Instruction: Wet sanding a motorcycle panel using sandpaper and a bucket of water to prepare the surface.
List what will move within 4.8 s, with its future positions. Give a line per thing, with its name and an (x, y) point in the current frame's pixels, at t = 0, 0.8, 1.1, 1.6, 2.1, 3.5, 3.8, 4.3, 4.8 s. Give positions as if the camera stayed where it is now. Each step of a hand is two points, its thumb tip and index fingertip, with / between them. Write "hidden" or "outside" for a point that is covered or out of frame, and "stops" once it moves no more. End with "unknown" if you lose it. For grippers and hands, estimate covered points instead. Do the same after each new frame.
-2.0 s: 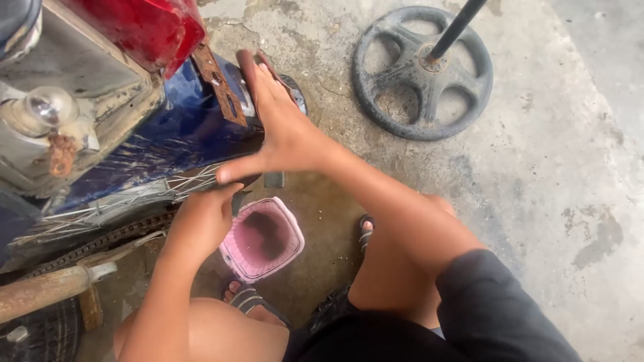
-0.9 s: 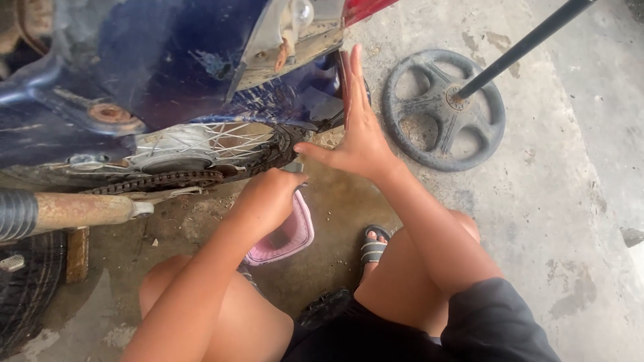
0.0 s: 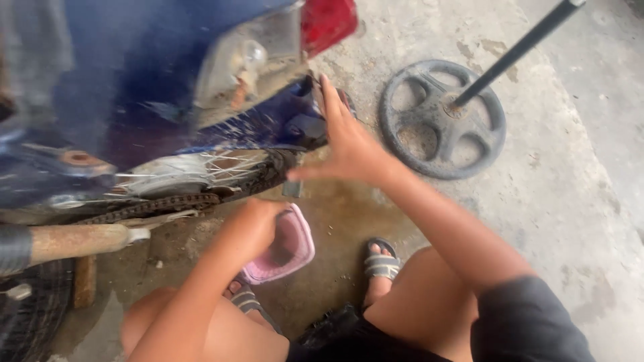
reddish-brown sandpaper sheet: (322, 98) (319, 109) (337, 108) (345, 96) (349, 86) (344, 85) (350, 89) (339, 80) (371, 66)
dark grey sandpaper piece: (291, 222) (300, 246) (268, 208) (265, 198) (260, 186) (286, 182) (282, 184) (281, 181) (283, 179)
left hand: (260, 219)/(286, 206) (289, 246)/(307, 236) (279, 201)/(280, 187) (281, 180)/(288, 175) (279, 176)/(276, 163) (274, 179)/(283, 167) stops
right hand: (283, 174)/(319, 70) (280, 165)/(329, 83) (274, 189)/(327, 93) (290, 192)/(329, 89) (294, 182)/(331, 69) (297, 154)/(329, 64) (304, 174)/(326, 73) (317, 138)/(324, 55) (394, 53)/(366, 44)

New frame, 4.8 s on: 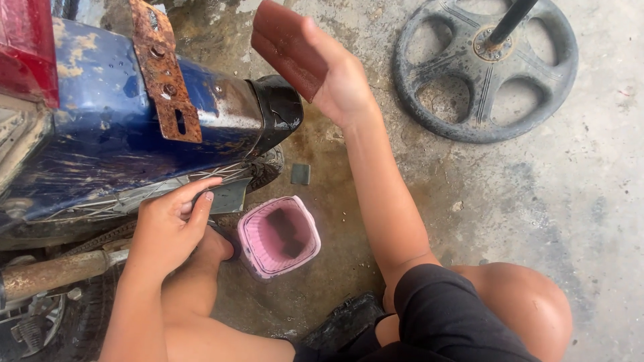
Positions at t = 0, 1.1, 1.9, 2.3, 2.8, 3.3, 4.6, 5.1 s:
reddish-brown sandpaper sheet: (287, 48) (332, 58) (271, 60) (241, 79) (232, 71) (237, 88) (240, 75) (238, 97)
dark grey sandpaper piece: (226, 196) (239, 190) (245, 189) (235, 223) (240, 283) (232, 247) (240, 230) (241, 222)
left hand: (206, 199)/(221, 182) (221, 190)/(235, 175) (229, 188)/(241, 175) (216, 229)/(238, 210) (220, 286)/(251, 265) (205, 250)/(241, 227) (218, 230)/(247, 212) (218, 222)/(246, 203)
right hand: (305, 25)/(279, 17) (368, 35)/(333, 28) (298, 44)/(256, 19) (265, 74)/(228, 55) (238, 36)/(201, 30) (236, 73)/(226, 49) (240, 50)/(238, 44) (256, 81)/(282, 124)

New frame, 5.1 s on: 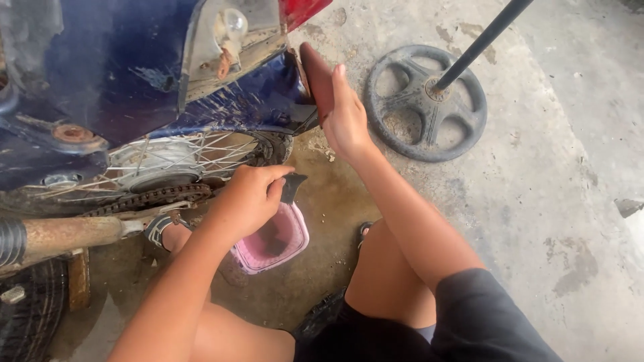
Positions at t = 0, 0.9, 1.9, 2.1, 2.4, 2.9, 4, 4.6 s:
reddish-brown sandpaper sheet: (317, 78) (317, 85) (314, 81) (310, 69) (308, 63) (312, 81) stops
left hand: (275, 183)/(295, 171) (275, 185)/(296, 173) (284, 191)/(305, 181) (282, 186)/(303, 178) (282, 184)/(304, 177) (281, 191)/(306, 180) (271, 196)/(296, 183) (268, 190)/(286, 177)
right hand: (340, 67)/(343, 106) (342, 77)/(336, 80) (336, 69)/(302, 49) (339, 49)/(293, 36) (332, 50)/(302, 35) (323, 86)/(307, 51) (348, 73)/(302, 46) (351, 64)/(301, 40)

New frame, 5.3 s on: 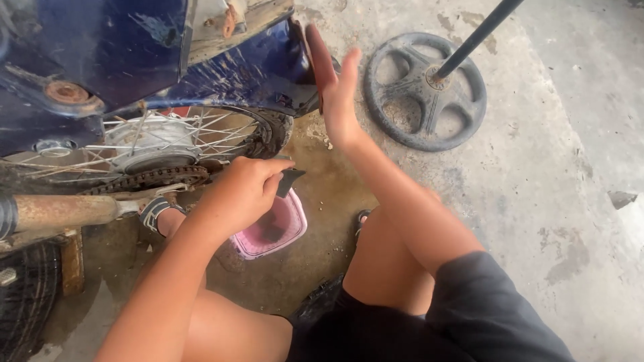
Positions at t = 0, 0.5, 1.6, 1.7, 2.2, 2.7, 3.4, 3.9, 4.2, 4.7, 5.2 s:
reddish-brown sandpaper sheet: (320, 60) (315, 53) (322, 71) (319, 58) (318, 58) (312, 43) (313, 46) (315, 48) (313, 46) (319, 64) (307, 38)
dark grey sandpaper piece: (289, 181) (290, 182) (290, 173) (287, 171) (290, 171) (287, 169) (289, 165) (288, 168) (292, 171) (294, 175) (296, 175)
left hand: (268, 177)/(294, 167) (272, 179)/(297, 168) (273, 170)/(297, 160) (269, 168)/(292, 158) (271, 168)/(295, 156) (270, 166)/(291, 154) (270, 162)/(292, 150) (268, 168)/(292, 151) (274, 171)/(300, 156) (277, 172)/(300, 163) (283, 171)/(301, 162)
right hand: (351, 54)/(310, 26) (350, 38)/(306, 19) (353, 72)/(313, 34) (352, 48)/(308, 23) (350, 52)/(310, 23) (344, 28)/(301, 11) (338, 38)/(306, 15) (344, 35)/(306, 13) (338, 34)/(305, 9) (344, 64)/(313, 29) (337, 24)/(297, 4)

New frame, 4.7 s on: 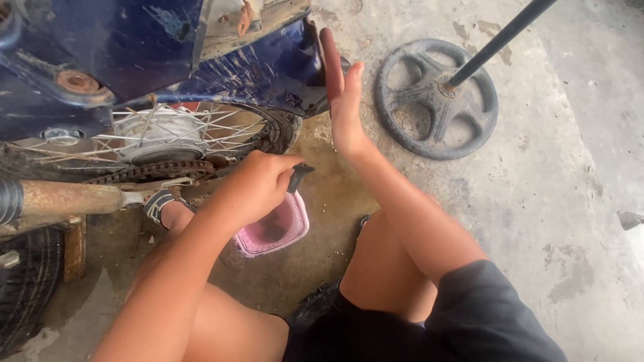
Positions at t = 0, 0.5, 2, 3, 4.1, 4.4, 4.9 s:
reddish-brown sandpaper sheet: (331, 65) (320, 39) (387, 65) (355, 38) (330, 58) (331, 62) (322, 42)
dark grey sandpaper piece: (299, 176) (301, 177) (305, 162) (308, 158) (274, 146) (272, 142) (274, 148)
left hand: (282, 172)/(306, 164) (288, 172)/(307, 164) (293, 155)/(307, 147) (302, 153)/(309, 142) (260, 142)/(275, 130) (259, 136)/(271, 125) (261, 144)/(278, 131)
right hand: (356, 67)/(327, 30) (352, 26)/(312, 4) (416, 43)/(387, 36) (389, 22)/(353, 21) (346, 50)/(322, 32) (347, 56)/(325, 32) (357, 22)/(313, 10)

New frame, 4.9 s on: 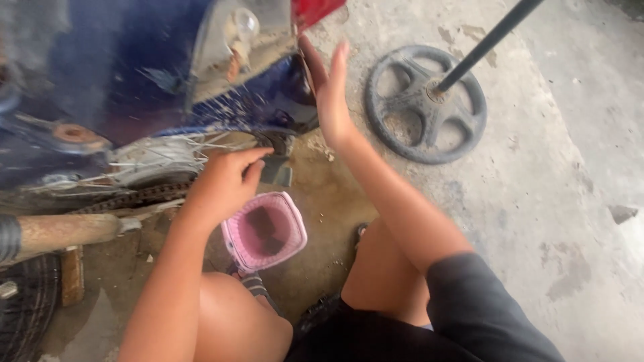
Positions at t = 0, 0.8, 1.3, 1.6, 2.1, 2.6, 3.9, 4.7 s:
reddish-brown sandpaper sheet: (313, 66) (316, 76) (326, 98) (330, 96) (333, 82) (338, 68) (341, 79) (334, 81)
dark grey sandpaper piece: (271, 169) (267, 167) (270, 162) (262, 160) (281, 142) (280, 126) (286, 135) (259, 230)
left hand: (257, 166)/(274, 151) (253, 165)/(269, 150) (255, 159)/(269, 145) (245, 155)/(256, 141) (263, 136)/(268, 125) (259, 127)/(259, 116) (262, 133)/(264, 124) (251, 229)/(257, 226)
right hand: (345, 50)/(303, 34) (277, 148)/(312, 51) (284, 179)/(324, 70) (288, 175)/(326, 72) (288, 164)/(320, 64) (286, 164)/(318, 58) (280, 173)/(328, 69) (269, 172)/(318, 71)

